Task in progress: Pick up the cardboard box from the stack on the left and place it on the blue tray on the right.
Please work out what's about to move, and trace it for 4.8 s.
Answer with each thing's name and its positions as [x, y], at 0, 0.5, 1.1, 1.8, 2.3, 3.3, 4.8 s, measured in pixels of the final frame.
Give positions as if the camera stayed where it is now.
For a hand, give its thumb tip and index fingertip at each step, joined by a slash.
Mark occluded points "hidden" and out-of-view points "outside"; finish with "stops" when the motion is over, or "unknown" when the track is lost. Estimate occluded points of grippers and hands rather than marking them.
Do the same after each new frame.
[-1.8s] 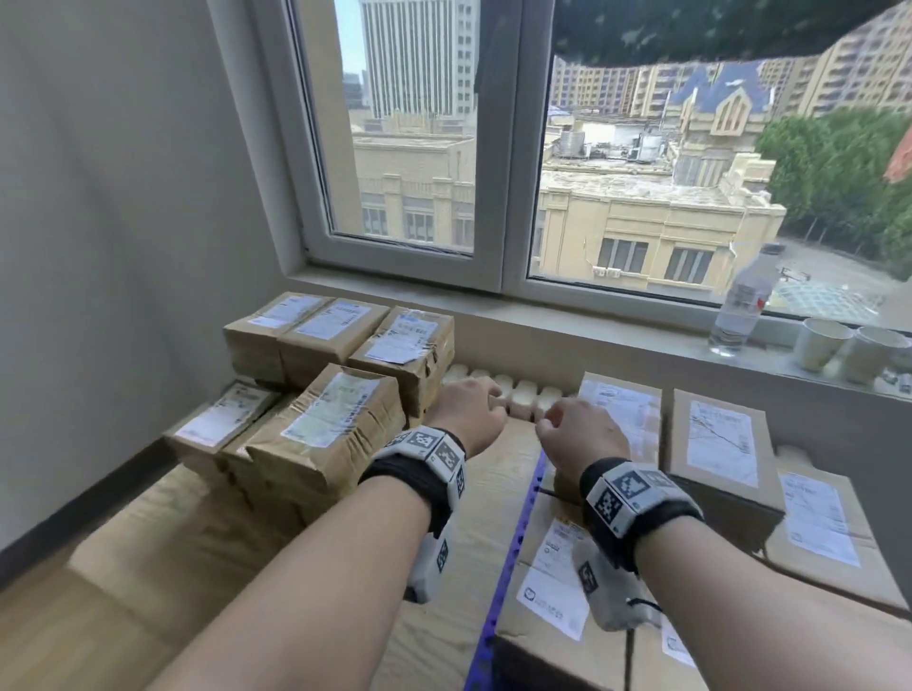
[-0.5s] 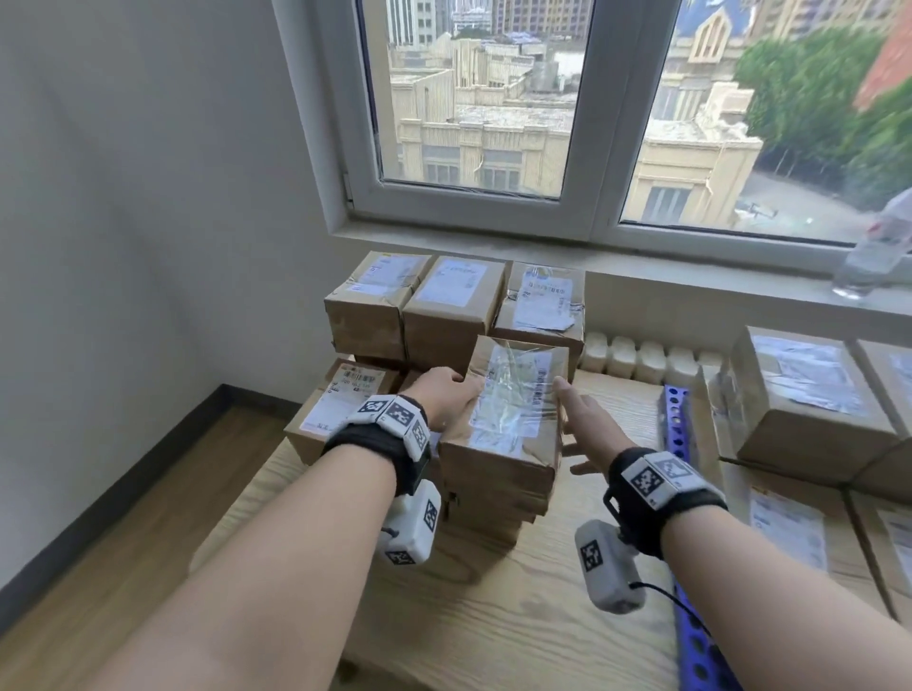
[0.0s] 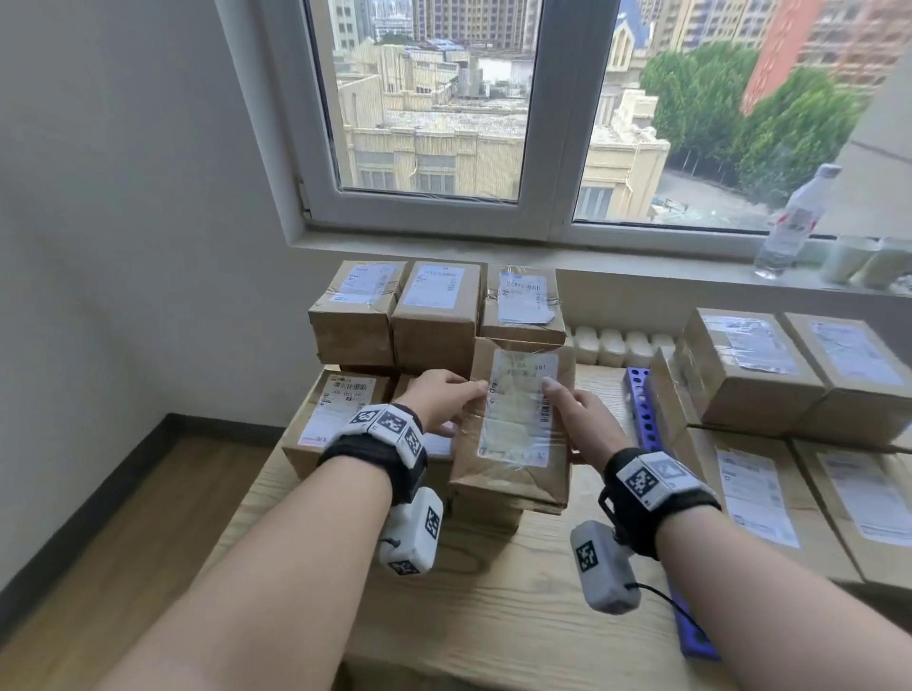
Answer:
cardboard box with taped yellowish label: [514, 422] [549, 467] [719, 522] outside outside outside outside
left hand: [486, 382]/[472, 385] [533, 426]/[521, 437] [714, 477]/[681, 488] outside outside [886, 358]/[870, 337] [878, 369]/[858, 351]
right hand: [543, 373]/[545, 398] [583, 415]/[598, 425] [790, 479]/[779, 481] outside outside outside outside/[901, 359]

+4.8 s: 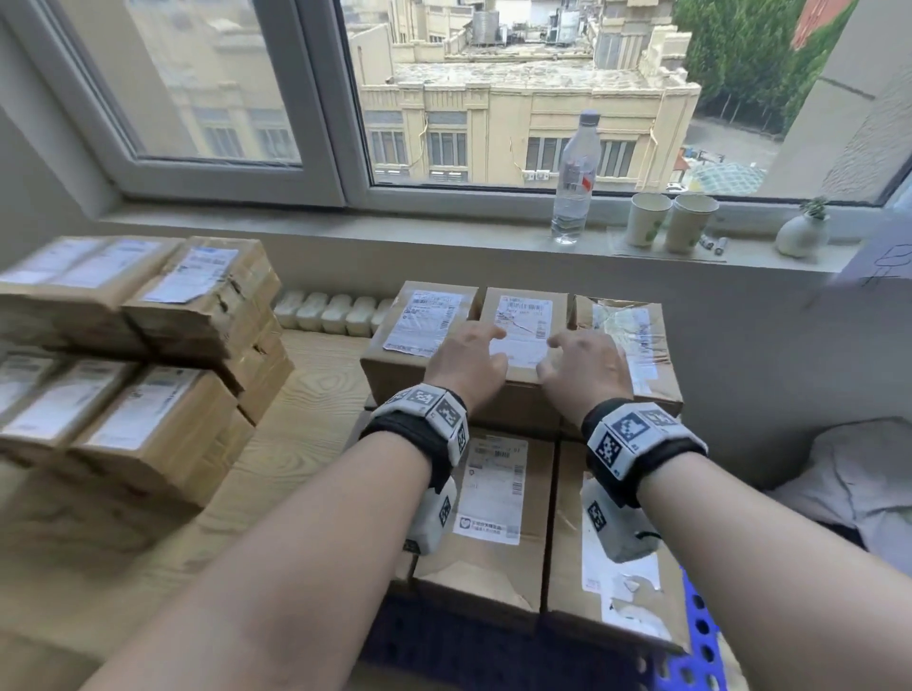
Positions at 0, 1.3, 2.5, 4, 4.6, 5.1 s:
cardboard box with yellow-cornered white label: [40, 278] [40, 278] [50, 284] outside [56, 267] [229, 368]
left hand: [500, 352]/[504, 331] outside outside/[22, 305] outside outside [117, 338]/[143, 370]
right hand: [549, 356]/[550, 339] outside [9, 277]/[28, 277] outside outside/[52, 266] [109, 388]/[217, 375]

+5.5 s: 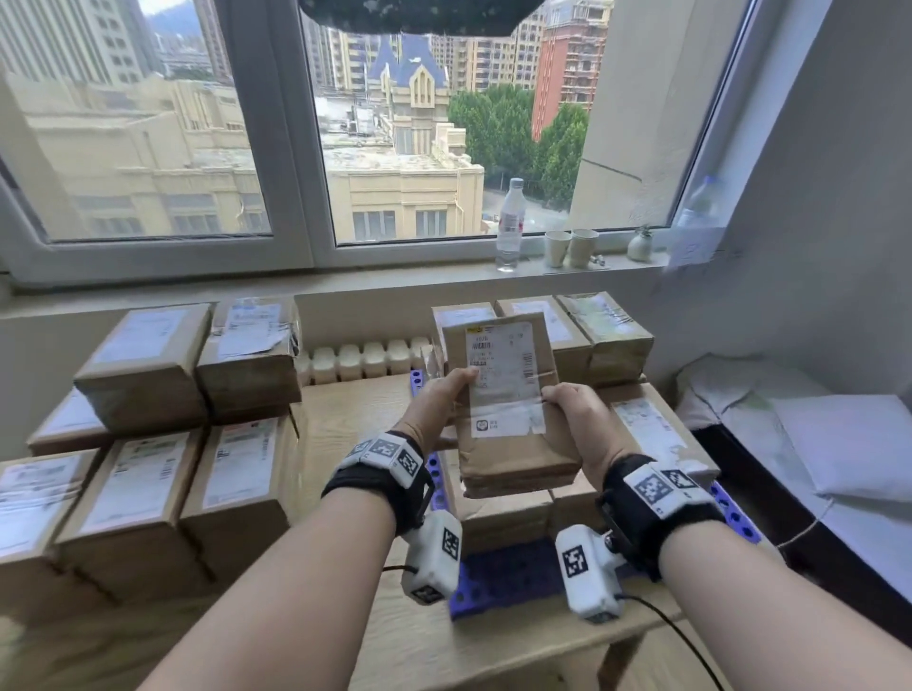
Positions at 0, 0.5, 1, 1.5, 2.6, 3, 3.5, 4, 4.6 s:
cardboard box with yellow-cornered white label: [510, 403] [495, 422] [497, 422] [497, 422] [478, 405] stops
cardboard box with smooth white label: [145, 362] [145, 362] [145, 362] [145, 362] [145, 362] [145, 362] [145, 362] [146, 349] [91, 342]
left hand: [475, 371]/[483, 390] [475, 391]/[474, 418] [475, 391]/[474, 414] [475, 395]/[472, 417] [266, 435]/[265, 424] [85, 453]/[99, 440] [44, 364]/[51, 356] [112, 359]/[116, 366] [62, 338]/[88, 364]
right hand: [538, 386]/[536, 395] [515, 400]/[504, 415] [509, 386]/[509, 418] [510, 391]/[516, 415] [331, 424]/[334, 419] [183, 445]/[192, 454] [136, 362]/[162, 347] [168, 342]/[188, 328] [107, 365]/[136, 315]

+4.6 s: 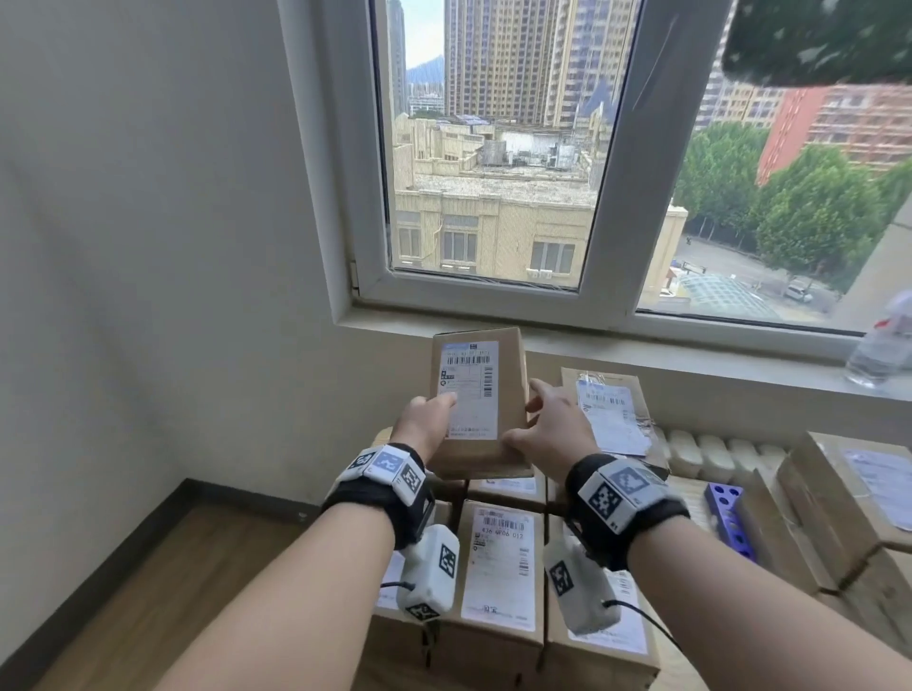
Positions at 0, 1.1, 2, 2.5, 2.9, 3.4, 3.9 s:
cardboard box with smooth white label: [479, 402] [531, 476] outside outside outside outside outside
left hand: [459, 392]/[448, 409] [491, 439]/[454, 426] outside/[827, 539] outside outside outside outside
right hand: [501, 436]/[521, 383] [598, 473]/[607, 465] outside outside outside outside outside

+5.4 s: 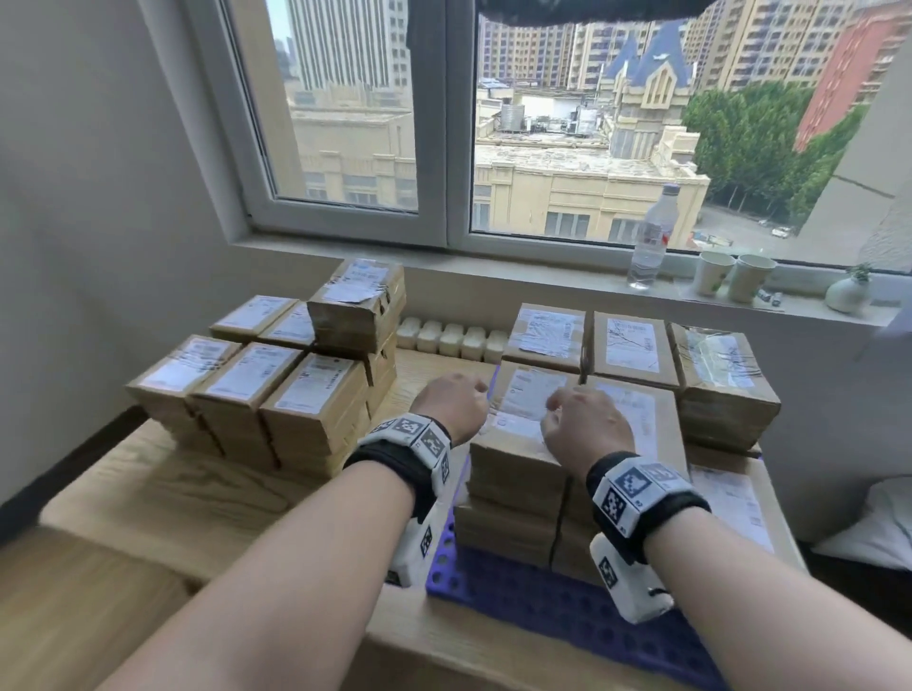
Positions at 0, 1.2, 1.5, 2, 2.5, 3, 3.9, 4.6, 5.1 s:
cardboard box with peeling white label: [358, 301] [358, 301] [359, 298] [369, 306] [359, 294] [336, 289] [418, 350] [692, 451] [791, 459]
left hand: [476, 391]/[483, 383] [268, 313]/[284, 310] [317, 278]/[316, 282] [337, 281]/[339, 299] [319, 264]/[322, 283] [289, 256]/[283, 278] [344, 306]/[381, 324] [632, 396]/[647, 431] [745, 406]/[719, 389]
right hand: [549, 406]/[548, 399] [330, 318]/[345, 321] [367, 282]/[389, 291] [355, 279]/[382, 316] [340, 276]/[363, 302] [314, 284]/[325, 299] [397, 350]/[407, 357] [754, 474]/[739, 472] [865, 470]/[850, 479]

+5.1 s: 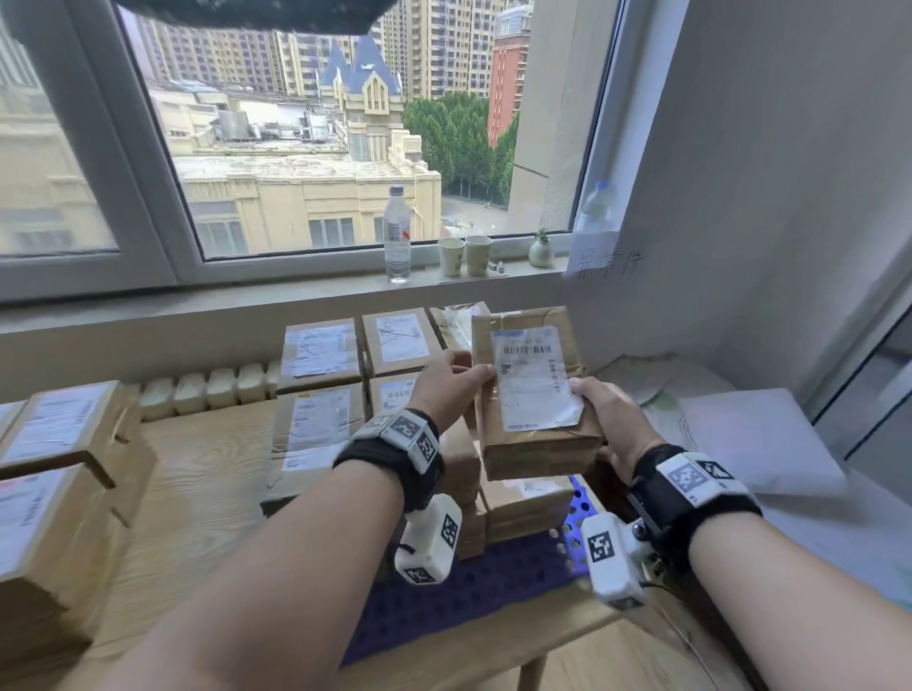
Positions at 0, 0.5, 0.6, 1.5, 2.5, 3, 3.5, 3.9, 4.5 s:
cardboard box with peeling white label: [534, 390] [510, 418] [508, 422] [502, 426] [504, 397] [504, 397] hidden hidden hidden
left hand: [490, 364]/[472, 356] [477, 402]/[456, 367] [475, 406]/[460, 368] [475, 415]/[459, 381] [342, 426]/[340, 405] [12, 557]/[37, 525] outside outside outside
right hand: [570, 382]/[566, 391] [534, 397]/[532, 410] [532, 399]/[532, 414] [531, 408]/[531, 424] [406, 422]/[407, 402] [119, 546]/[147, 506] outside outside outside

